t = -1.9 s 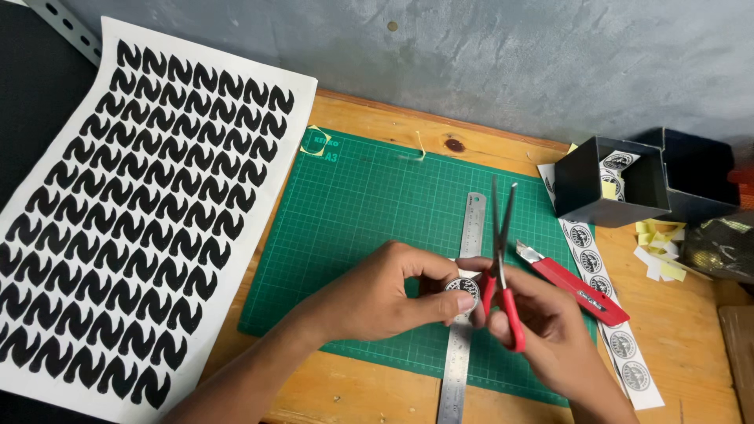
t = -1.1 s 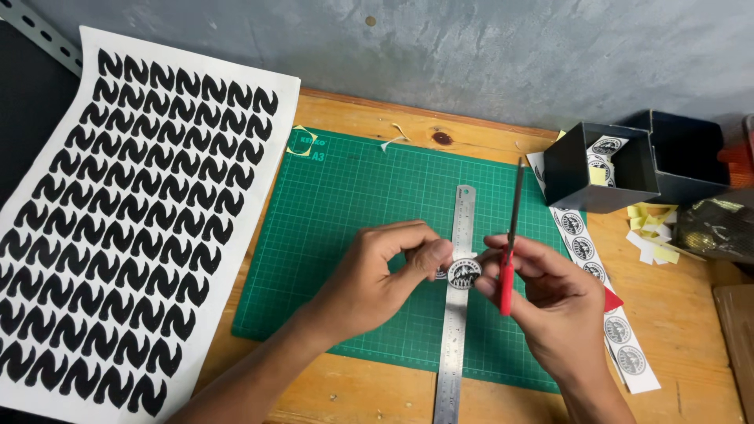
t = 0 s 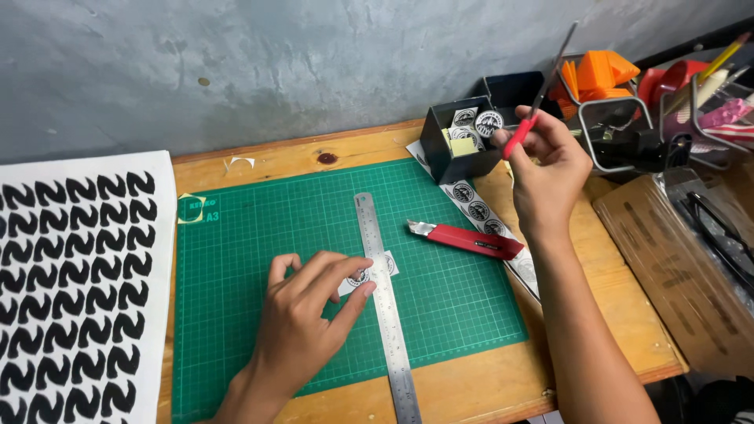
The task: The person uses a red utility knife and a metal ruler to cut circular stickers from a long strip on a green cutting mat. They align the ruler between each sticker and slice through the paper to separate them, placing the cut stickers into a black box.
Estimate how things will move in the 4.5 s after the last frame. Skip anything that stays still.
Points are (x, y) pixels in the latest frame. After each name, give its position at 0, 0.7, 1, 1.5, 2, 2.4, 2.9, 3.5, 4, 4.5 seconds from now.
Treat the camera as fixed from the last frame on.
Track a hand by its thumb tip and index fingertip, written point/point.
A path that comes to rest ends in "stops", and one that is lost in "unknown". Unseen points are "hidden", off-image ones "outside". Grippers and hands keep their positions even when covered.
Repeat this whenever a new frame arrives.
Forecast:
red-handled scissors: (537, 106) (403, 213) (419, 201) (565, 141) (530, 174) (527, 156) (723, 137) (602, 116) stops
red utility knife: (467, 239) (467, 239) (467, 239) (467, 239) (467, 239) (467, 239) (467, 239) (467, 239) (403, 237) (389, 247)
round logo sticker: (489, 124) (461, 136) stops
left hand: (373, 284)/(371, 273) (356, 286)/(346, 260) (355, 280)/(349, 263) (357, 280)/(352, 263) (358, 282)/(351, 262) (358, 285)/(352, 263) (356, 287)/(352, 260) (360, 283)/(355, 262) (369, 281)/(361, 265) (396, 315)/(371, 255)
right hand: (497, 129)/(520, 110) (420, 243)/(413, 219) (426, 229)/(423, 202) (580, 139)/(583, 154) (539, 188)/(547, 174) (533, 175)/(536, 163) (693, 125)/(673, 122) (470, 207)/(468, 200) (411, 260)/(411, 233) (399, 267)/(392, 238)

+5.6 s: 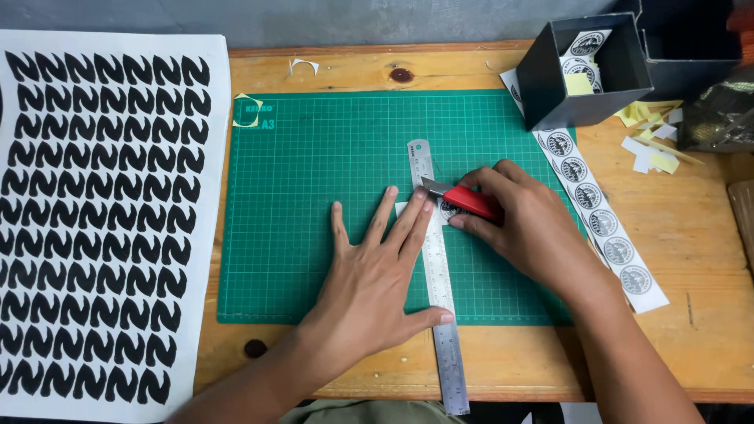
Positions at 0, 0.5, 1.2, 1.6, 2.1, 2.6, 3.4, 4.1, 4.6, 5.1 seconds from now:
red utility knife: (467, 199) (468, 200) (468, 200) (502, 155) (496, 202) (443, 233) (523, 196) (523, 179) stops
short logo sticker piece: (441, 208) (441, 210) (441, 210) (401, 212) hidden hidden hidden (434, 216) (430, 218) (429, 222)
left hand: (457, 315)/(429, 203) (455, 307)/(428, 197) (455, 309)/(428, 199) (454, 310)/(428, 209) (450, 310)/(430, 208) (445, 309)/(431, 216) (447, 308)/(427, 212) (449, 312)/(423, 205) (451, 294)/(420, 186) (462, 301)/(420, 195)
right hand: (452, 220)/(462, 191) (451, 222)/(464, 194) (453, 221)/(464, 192) (494, 167)/(486, 172) (486, 233)/(497, 170) (442, 264)/(449, 203) (534, 242)/(522, 186) (441, 226)/(434, 201) (434, 230)/(425, 201) (432, 229)/(423, 200)

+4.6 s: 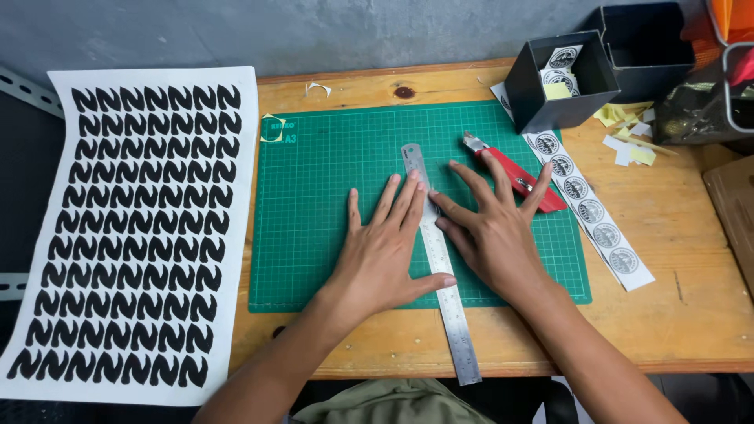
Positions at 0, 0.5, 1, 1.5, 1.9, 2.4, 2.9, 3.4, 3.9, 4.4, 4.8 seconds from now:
metal ruler: (438, 259) (438, 262) (414, 271) (417, 262) stops
left hand: (456, 279)/(423, 183) (466, 285)/(424, 190) (441, 294)/(398, 202) (436, 284)/(407, 199) (433, 283)/(406, 201) (439, 285)/(404, 202) (441, 286)/(405, 204) (441, 285)/(409, 205) (440, 285)/(407, 206) (440, 284)/(407, 206) (439, 286)/(408, 214)
right hand: (438, 220)/(428, 195) (436, 220)/(426, 195) (407, 237)/(408, 204) (425, 218)/(416, 206) (427, 213)/(413, 201) (427, 213)/(412, 199) (428, 214)/(412, 200) (499, 171)/(491, 151) (510, 192)/(518, 156) (466, 199)/(458, 184) (513, 196)/(520, 153)

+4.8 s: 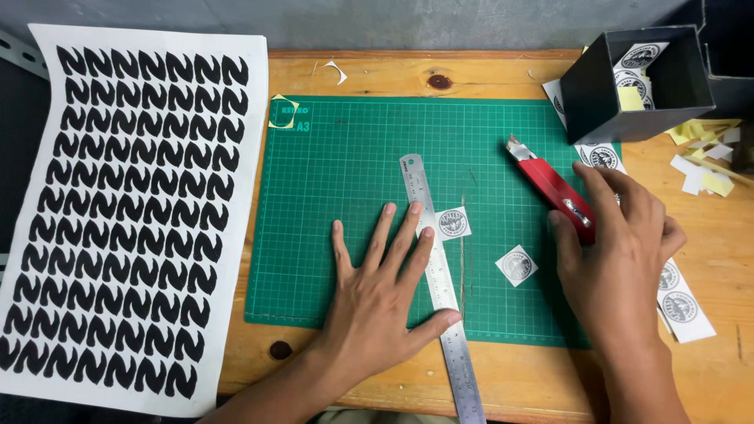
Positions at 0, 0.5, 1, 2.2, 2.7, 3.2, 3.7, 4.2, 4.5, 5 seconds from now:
red utility knife: (554, 188) (537, 183) (447, 244) (548, 213) (584, 236) stops
metal ruler: (442, 284) (443, 285) (440, 288) (435, 292) (436, 294) stops
square-cut logo sticker: (516, 265) (516, 265) (516, 265) (516, 265) (516, 262) (514, 257) (493, 268) (487, 274) (475, 282) (497, 226)
short logo sticker piece: (452, 223) (452, 223) (452, 223) (452, 223) (484, 270) (489, 281) (480, 273) (485, 277) (476, 286) (503, 233)
left hand: (462, 315)/(434, 229) (459, 309)/(434, 228) (454, 312)/(432, 239) (457, 329)/(450, 257) (473, 361)/(472, 284) (476, 364)/(475, 297) (479, 360)/(471, 287) (473, 335)/(466, 282) (463, 302)/(456, 289) (505, 242)/(498, 248)
right hand: (558, 217)/(574, 170) (556, 220)/(543, 182) (469, 301)/(463, 233) (542, 248)/(552, 229) (508, 272)/(523, 247) (512, 267)/(528, 226) (484, 284)/(499, 251) (486, 290)/(491, 277) (454, 301)/(467, 281) (515, 235)/(511, 220)

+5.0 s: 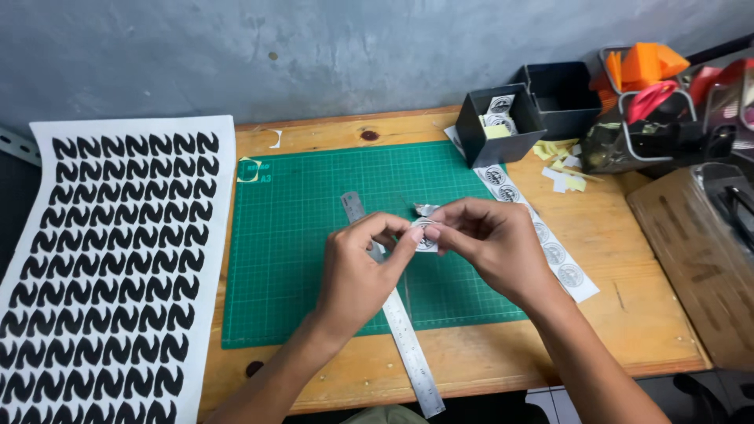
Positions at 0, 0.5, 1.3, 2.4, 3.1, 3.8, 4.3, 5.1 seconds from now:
red utility knife: (429, 210) (429, 210) (429, 210) (465, 211) (467, 217) stops
square-cut logo sticker: (426, 234) (497, 122) stops
short logo sticker piece: (426, 234) (498, 119) (492, 121) hidden hidden hidden hidden hidden
long strip of round stickers: (518, 203) (518, 203) (518, 203) (518, 203) (506, 198) (484, 196) (407, 219) (338, 230)
long strip of round stickers: hidden hidden hidden hidden hidden (476, 178) (384, 196) (344, 177)
left hand: (420, 233)/(417, 239) (363, 222)/(371, 211) (363, 263)/(353, 234) (397, 270)/(384, 210) (425, 286)/(420, 227) (435, 288)/(426, 233) (380, 212)/(385, 198) (292, 201)/(235, 147)
right hand: (432, 232)/(428, 222) (522, 107)/(522, 88) (379, 251)/(378, 240) (467, 246)/(468, 211) (507, 198)/(510, 185) (490, 183)/(478, 174) (429, 218)/(423, 205) (418, 222)/(409, 213)

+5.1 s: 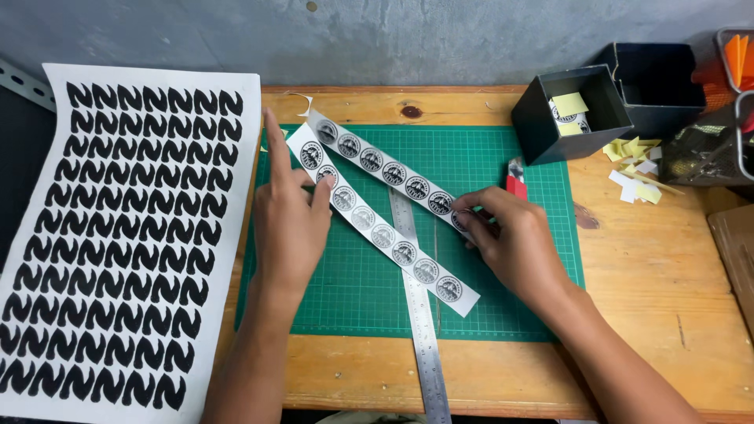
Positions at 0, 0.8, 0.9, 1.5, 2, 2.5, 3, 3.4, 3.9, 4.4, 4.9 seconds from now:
red utility knife: (516, 184) (512, 204) (511, 209) (544, 180) (432, 266) (456, 321) (503, 327) (571, 372) (491, 252) (537, 193) (547, 208)
metal ruler: (418, 304) (418, 304) (418, 304) (418, 304) (420, 310) (454, 288) (482, 299) (515, 343) (442, 230) (451, 225) (478, 249)
long strip of round stickers: (375, 227) (368, 229) (366, 231) (356, 239) (367, 211) (368, 203) (364, 207) (367, 201) (429, 241) (439, 222) (451, 247)
left hand: (323, 183)/(264, 116) (402, 253)/(397, 190) (411, 257)/(405, 195) (421, 243)/(416, 189) (415, 223)/(395, 170) (409, 185)/(369, 149) (379, 193)/(360, 160) (384, 191)/(368, 169) (421, 236)/(421, 203) (433, 241)/(437, 202) (497, 295)/(482, 217)
right hand: (461, 221)/(453, 210) (489, 228)/(518, 185) (502, 220)/(521, 186) (529, 203)/(556, 171) (422, 296)/(461, 275) (469, 330)/(488, 319) (495, 337)/(529, 325) (532, 379)/(576, 380) (450, 259)/(466, 255) (502, 231)/(528, 213) (495, 225)/(520, 206)

